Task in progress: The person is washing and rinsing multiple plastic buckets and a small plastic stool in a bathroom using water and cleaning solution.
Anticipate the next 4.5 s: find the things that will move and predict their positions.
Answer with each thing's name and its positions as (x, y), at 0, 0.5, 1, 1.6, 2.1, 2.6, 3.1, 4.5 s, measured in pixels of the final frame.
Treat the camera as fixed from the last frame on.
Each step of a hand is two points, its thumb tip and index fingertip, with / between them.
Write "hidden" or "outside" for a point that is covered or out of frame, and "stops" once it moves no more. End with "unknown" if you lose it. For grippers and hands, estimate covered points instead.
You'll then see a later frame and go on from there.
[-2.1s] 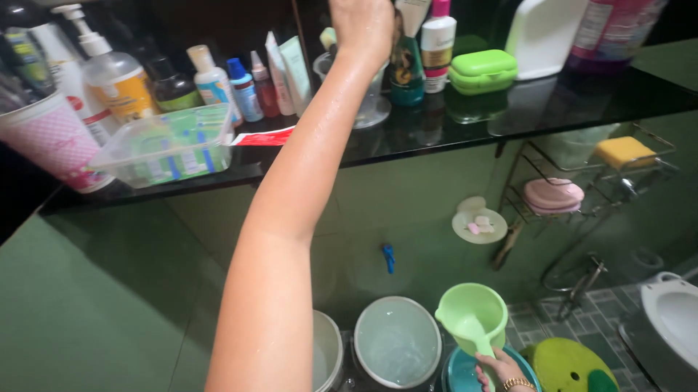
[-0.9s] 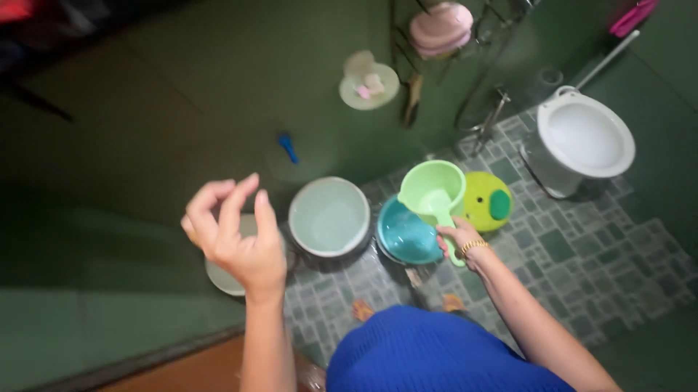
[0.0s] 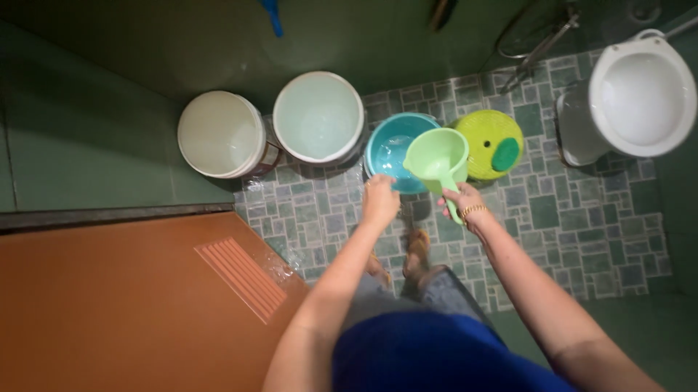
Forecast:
light green plastic dipper: (437, 160) (405, 144) (399, 146) (402, 142) (391, 145) (398, 150) (402, 149) (399, 138)
left hand: (395, 188)/(393, 179) (356, 147)/(355, 143) (321, 110)/(328, 116) (340, 102)/(339, 98) (369, 110)/(378, 116) (314, 108)/(307, 109) (372, 121)/(379, 125) (408, 162)/(411, 167)
right hand: (442, 186)/(441, 187) (405, 179)/(410, 169) (404, 167)/(405, 165) (403, 152)/(402, 153) (400, 166)/(400, 161) (408, 174)/(409, 167) (411, 176)/(411, 169) (397, 176)/(398, 171)

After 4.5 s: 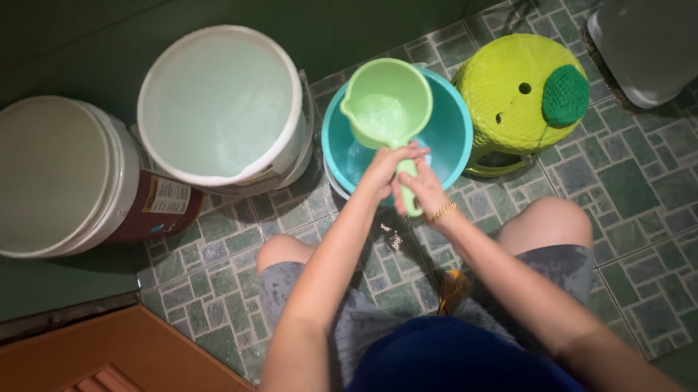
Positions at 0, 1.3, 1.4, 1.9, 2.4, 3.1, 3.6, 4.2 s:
light green plastic dipper: (387, 107) (346, 105) (352, 91) (554, 45) outside outside outside outside
teal plastic bucket: (397, 142) (421, 154) (439, 149) outside outside outside outside outside
left hand: (413, 146)/(419, 157) (358, 157)/(361, 153) (369, 152)/(369, 145) (586, 131)/(586, 127) outside outside outside outside
right hand: (401, 174)/(398, 166) (428, 203)/(420, 203) (448, 204)/(437, 204) outside/(692, 261) outside outside outside outside

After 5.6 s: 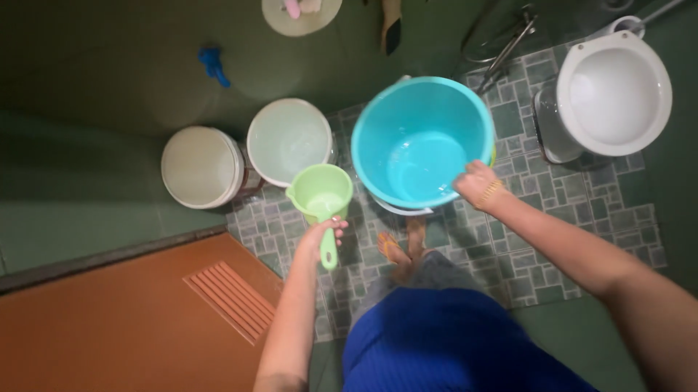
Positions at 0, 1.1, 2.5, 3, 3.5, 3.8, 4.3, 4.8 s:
light green plastic dipper: (321, 195) (282, 154) (271, 158) (279, 144) (326, 148) (378, 126) (380, 103) (386, 103)
teal plastic bucket: (423, 144) (369, 132) (348, 123) stops
green mesh scrubber: (457, 184) (457, 184) (432, 127) (426, 120) (415, 140) (407, 142) (434, 110) (441, 101)
lime green plastic stool: (437, 166) (437, 166) (441, 117) (444, 111) stops
left hand: (339, 224)/(342, 220) (295, 184)/(295, 173) (290, 182)/(288, 179) (290, 164)/(291, 163) (325, 178)/(328, 171) (379, 154)/(379, 154) (383, 129)/(383, 126) (388, 133)/(386, 129)
right hand: (465, 192)/(465, 192) (387, 167)/(384, 166) (423, 142)/(425, 125) (419, 131)/(417, 128) (424, 121)/(423, 124) (418, 122)/(418, 109) (437, 104)/(441, 98) (442, 106)/(444, 92)

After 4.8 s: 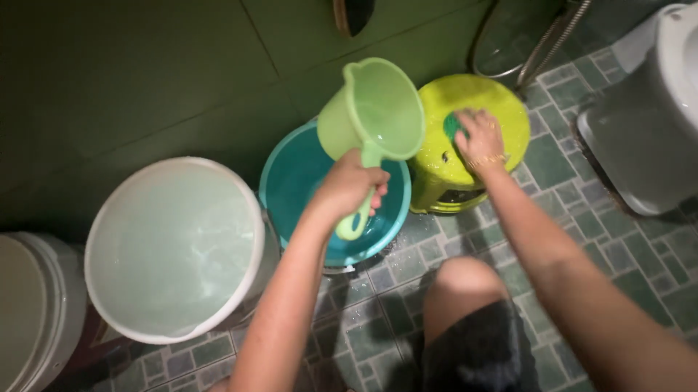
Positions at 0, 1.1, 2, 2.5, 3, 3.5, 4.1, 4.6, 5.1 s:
light green plastic dipper: (372, 115) (380, 116) (424, 104) (375, 157) (120, 256) (146, 261) (129, 247) stops
green mesh scrubber: (455, 127) (481, 113) (466, 172) (458, 205) (444, 188) (373, 158) (344, 98) (358, 85) (264, 26)
left hand: (385, 174)/(380, 168) (395, 171)/(386, 166) (453, 167)/(430, 153) (367, 245)/(373, 235) (143, 334)/(153, 319) (160, 310)/(130, 307) (331, 93)/(318, 68) outside outside
right hand: (455, 139)/(453, 117) (469, 128)/(487, 97) (452, 164)/(459, 141) (461, 236)/(461, 190) (454, 172)/(458, 157) (388, 167)/(379, 125) (337, 64)/(346, 58) (337, 75)/(330, 39) outside

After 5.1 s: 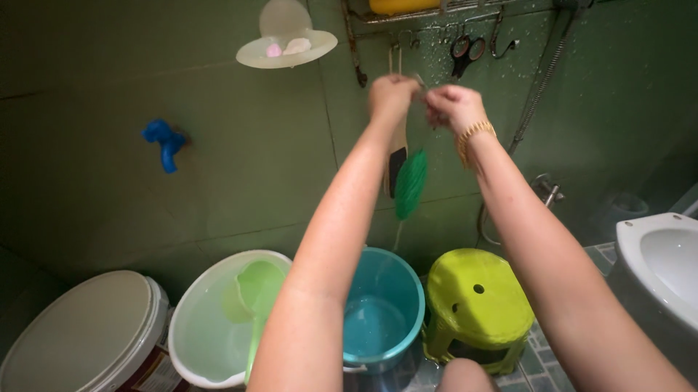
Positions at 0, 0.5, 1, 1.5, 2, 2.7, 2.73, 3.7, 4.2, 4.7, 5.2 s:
light green plastic dipper: (260, 290) (260, 290) (260, 290) (260, 290) (241, 279) (276, 285) (280, 283) (386, 262) (420, 278) (416, 254) (418, 245)
teal plastic bucket: (373, 306) (373, 306) (373, 306) (373, 306) (388, 307) (382, 307) stops
green mesh scrubber: (410, 184) (384, 140) (370, 160) (386, 177) hidden hidden hidden hidden hidden hidden hidden
left hand: (415, 87)/(413, 88) (374, 63)/(370, 56) (363, 90)/(367, 85) (321, 228)/(312, 209) (263, 316)/(217, 302) (280, 309)/(279, 310) (280, 309)/(278, 308) (401, 283)/(409, 293) (394, 351)/(398, 352) (389, 294)/(391, 300) (382, 283)/(384, 281)
right hand: (429, 96)/(425, 99) (385, 64)/(385, 64) (380, 84)/(384, 83) (391, 320)/(386, 305) (387, 383)/(387, 367) (382, 374)/(384, 366) (381, 368)/(381, 361) (400, 266)/(383, 293) (431, 323)/(429, 331) (426, 300)/(429, 301) (418, 282)/(424, 275)

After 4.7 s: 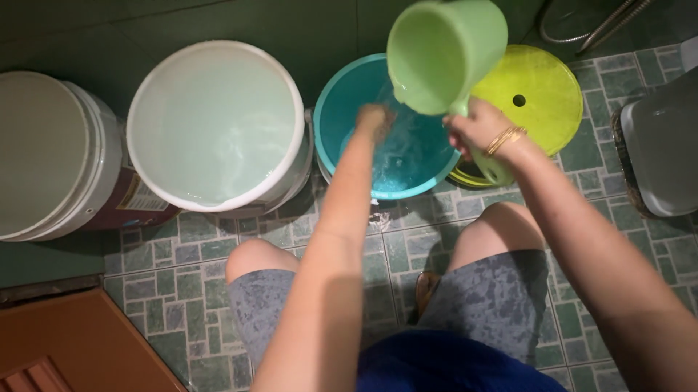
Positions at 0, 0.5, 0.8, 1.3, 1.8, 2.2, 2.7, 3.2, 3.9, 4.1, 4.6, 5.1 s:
light green plastic dipper: (445, 57) (449, 39) (416, 39) (224, 60) (215, 87) (225, 90) (223, 100) (219, 103) (254, 106) (244, 93) (262, 1) (226, 20)
teal plastic bucket: (387, 128) (387, 128) (387, 128) (398, 120) (401, 172) (394, 152) (378, 132) (425, 121) (382, 91) (380, 92) (388, 99) (388, 99)
left hand: (390, 110)/(391, 115) (384, 97)/(386, 94) (412, 83)/(422, 97) (246, 120)/(248, 116) (240, 136)/(242, 135) (242, 146)/(242, 142) (233, 146)/(237, 148) (244, 149)/(238, 154) (263, 147)/(264, 152) (245, 129)/(251, 127) (296, 53)/(286, 50) (236, 75)/(237, 83)
right hand: (448, 121)/(450, 122) (441, 97)/(449, 86) (411, 97)/(406, 106) (406, 184)/(403, 182) (404, 151)/(413, 136) (444, 103)/(443, 103) (475, 90)/(460, 93) (429, 143)/(438, 129) (376, 164)/(379, 153) (385, 178)/(378, 147) (378, 167)/(388, 153) (383, 176)/(382, 168)

